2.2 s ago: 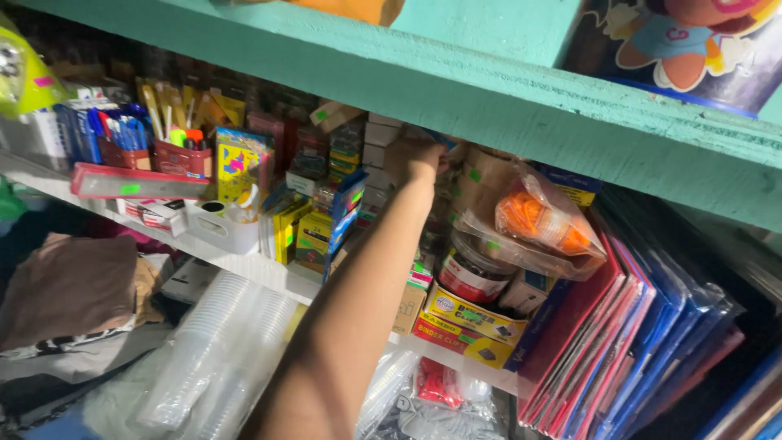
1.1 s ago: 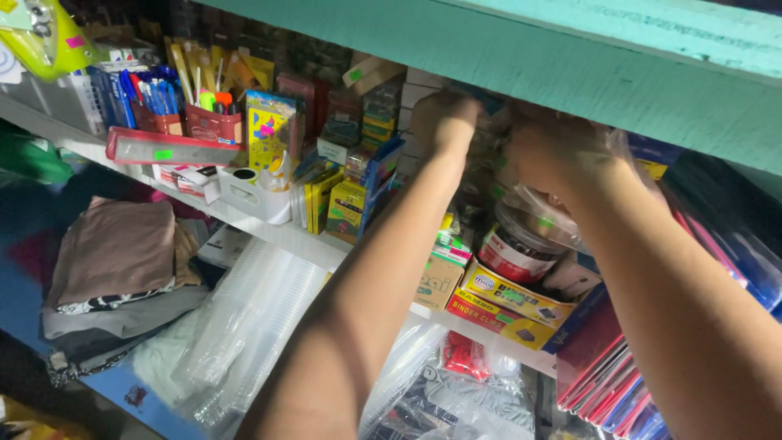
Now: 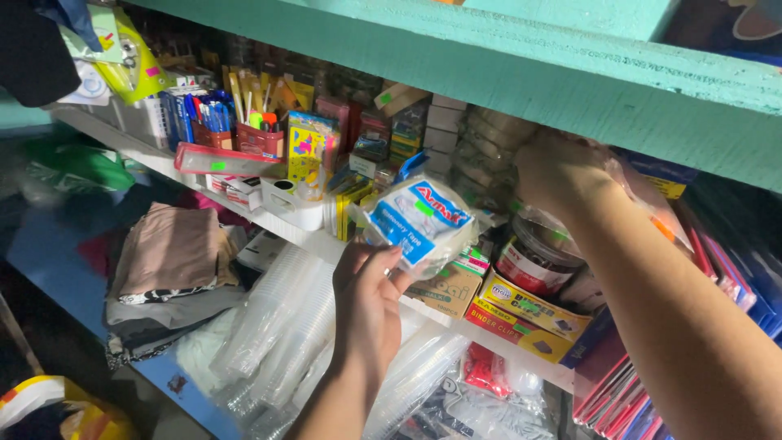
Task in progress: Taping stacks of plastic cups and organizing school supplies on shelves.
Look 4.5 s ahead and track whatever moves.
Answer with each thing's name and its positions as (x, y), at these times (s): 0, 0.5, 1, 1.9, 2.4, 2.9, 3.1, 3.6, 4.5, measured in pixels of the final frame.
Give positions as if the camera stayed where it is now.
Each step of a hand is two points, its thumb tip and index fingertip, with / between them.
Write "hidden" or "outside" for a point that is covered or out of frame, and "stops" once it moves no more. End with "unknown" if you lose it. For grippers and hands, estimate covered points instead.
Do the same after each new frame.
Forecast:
packaged tape roll with blue and white label: (418, 224) (404, 231) (452, 170) hidden hidden hidden hidden hidden hidden
clear yellowish tape roll: (407, 101) (407, 101) (407, 101) (407, 101) (392, 98) (381, 96) (378, 95) (412, 135) outside
white masking tape roll: (392, 94) (392, 94) (392, 94) (392, 94) (377, 93) (365, 92) (361, 91) (376, 116) (392, 111)
left hand: (394, 254)/(384, 256) (380, 261)/(374, 256) (439, 198)/(426, 209) (516, 121)/(491, 98) (415, 108)/(421, 104) (404, 94)/(384, 74) (397, 111)/(373, 93) (357, 143)/(373, 150) (387, 113)/(386, 105)
right hand: (536, 183)/(540, 170) (529, 187)/(532, 191) (567, 213)/(586, 203) (500, 272)/(507, 231) (498, 266)/(498, 216) (466, 221)/(466, 201) (443, 172)/(438, 150) (431, 159)/(413, 159) outside

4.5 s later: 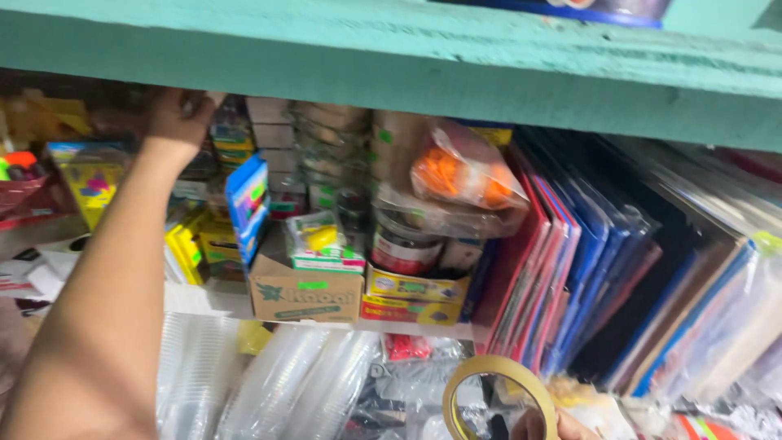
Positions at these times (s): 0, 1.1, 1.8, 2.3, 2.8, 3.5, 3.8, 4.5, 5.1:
clear yellowish tape roll: (499, 403) outside outside outside outside outside outside outside outside
left hand: (206, 103)/(200, 93) outside unknown
right hand: (555, 417)/outside outside unknown

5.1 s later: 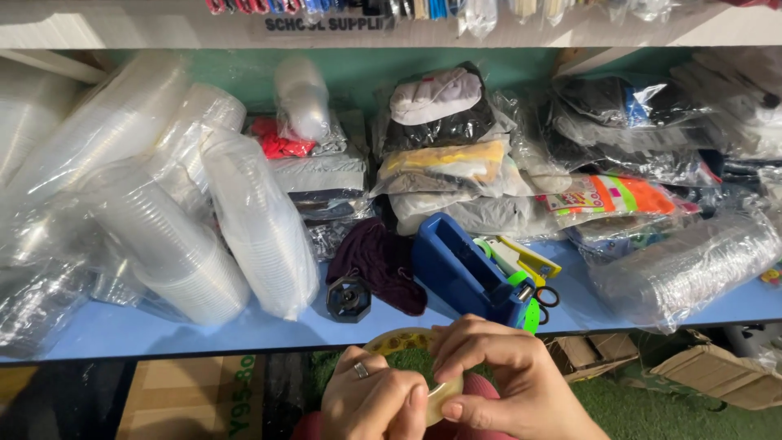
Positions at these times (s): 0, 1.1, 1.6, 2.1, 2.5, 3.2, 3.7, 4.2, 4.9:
clear yellowish tape roll: (413, 370) (425, 401) (427, 402) (416, 396) (408, 403) (402, 398) (434, 383) (412, 331) (408, 336)
left hand: (420, 384)/(421, 397) (425, 379)/(441, 360) (409, 363)/(427, 351) (389, 362)/(406, 350) (371, 351)/(375, 341) (363, 336)/(362, 326) (441, 404)/(430, 412) (455, 380)/(438, 364) (453, 376)/(445, 354)
right hand: (439, 408)/(443, 392) (463, 416)/(435, 406) (453, 418)/(433, 398) (454, 418)/(441, 396) (462, 427)/(444, 403) (453, 428)/(440, 415) (462, 393)/(443, 383) (454, 351)/(440, 343) (437, 382)/(429, 342)

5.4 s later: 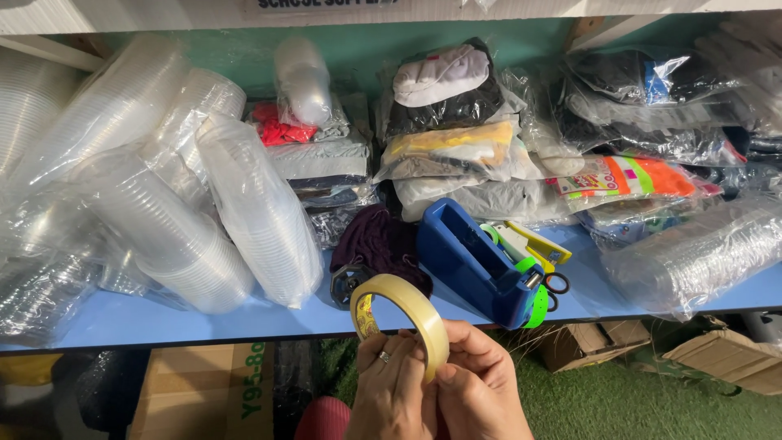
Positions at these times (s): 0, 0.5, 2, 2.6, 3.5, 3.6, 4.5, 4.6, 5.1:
clear yellowish tape roll: (400, 326) (405, 333) (441, 343) (440, 360) hidden hidden (474, 220) (473, 219) hidden
strip of tape with white tab: hidden hidden hidden (494, 367) (570, 293) (564, 297) (526, 314) (523, 317) (548, 327)
left hand: (438, 367)/(438, 342) (446, 369)/(444, 359) (493, 401)/(474, 371) (474, 395)/(459, 371) (543, 263)/(537, 252) (538, 265)/(531, 256) (525, 259)/(525, 261) (524, 257)/(523, 262) (516, 231)/(514, 236)
right hand: (440, 372)/(428, 334) (447, 381)/(431, 338) (494, 347)/(491, 353) (489, 381)/(505, 367) (593, 300)/(594, 306) (583, 304)/(583, 309) (531, 313)/(524, 313) (528, 312)/(522, 314) (565, 338)/(561, 341)

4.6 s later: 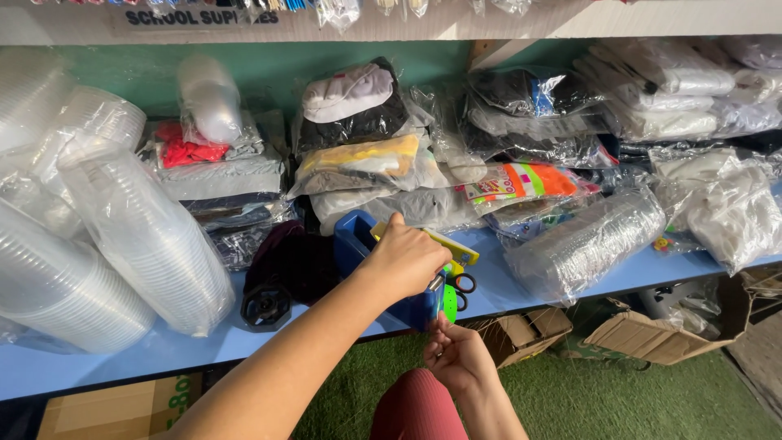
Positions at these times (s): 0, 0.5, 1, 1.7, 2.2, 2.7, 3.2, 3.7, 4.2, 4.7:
clear yellowish tape roll: (381, 231) hidden hidden (322, 298) (342, 382) (334, 410) (339, 415) (361, 341) (322, 340) (317, 350)
black tape dispenser core: (265, 307) (265, 307) (265, 307) (265, 307) (265, 307) (265, 307) (265, 307) (275, 317) (321, 339) (321, 346)
strip of tape with white tab: (440, 321) (463, 329) (494, 320) (489, 328) (485, 334) stops
left hand: (430, 264)/(430, 269) (418, 239)/(417, 244) (373, 271)/(367, 275) (371, 320)/(365, 322) (373, 383)/(366, 380) (354, 412)/(350, 413) (345, 392)/(345, 352) (291, 318)/(262, 289) (289, 350)/(309, 305) (310, 367)/(315, 314)
right hand: (444, 317)/(439, 319) (477, 337)/(475, 341) (504, 317)/(509, 333) (488, 312)/(517, 322) (380, 416)/(390, 332) (363, 416)/(371, 413) (370, 409)/(369, 415) (392, 361)/(384, 366) (326, 400)/(327, 390) (313, 415)/(317, 406)

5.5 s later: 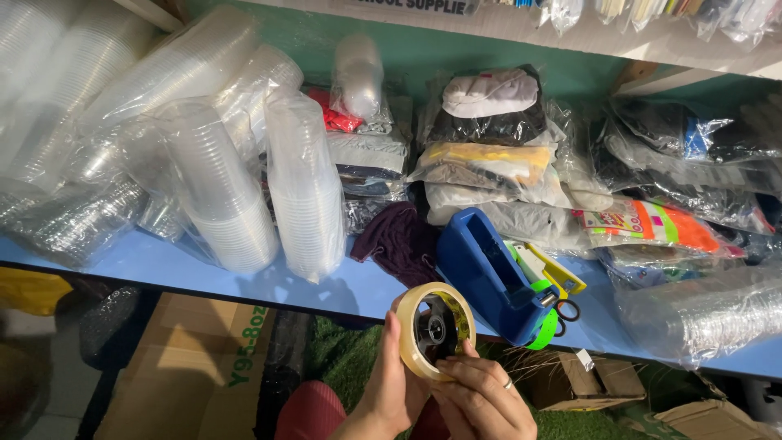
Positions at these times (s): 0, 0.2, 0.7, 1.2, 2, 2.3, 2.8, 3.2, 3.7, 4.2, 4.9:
clear yellowish tape roll: (435, 331) (434, 335) (433, 334) (424, 357) (465, 296) (517, 227) (497, 238) (503, 253) stops
black tape dispenser core: (434, 329) (432, 332) (435, 332) (414, 362) (465, 299) (514, 231) (492, 241) (496, 257) stops
left hand: (388, 315)/(434, 295) (380, 312)/(431, 292) (390, 314)/(421, 280) (423, 347)/(419, 320) (459, 261)/(463, 253) (512, 204)/(523, 198) (486, 219)/(506, 211) (496, 240)/(507, 235) (512, 286)/(525, 221) (512, 285)/(527, 225) (507, 283)/(516, 224)
right hand: (428, 387)/(438, 393) (427, 392)/(437, 396) (424, 397)/(432, 396) (467, 399)/(460, 400) (525, 314)/(517, 315) (562, 238)/(561, 241) (529, 247)/(527, 250) (529, 250)/(526, 251) (545, 273)/(551, 278) (571, 296)/(573, 306) (581, 306)/(568, 313)

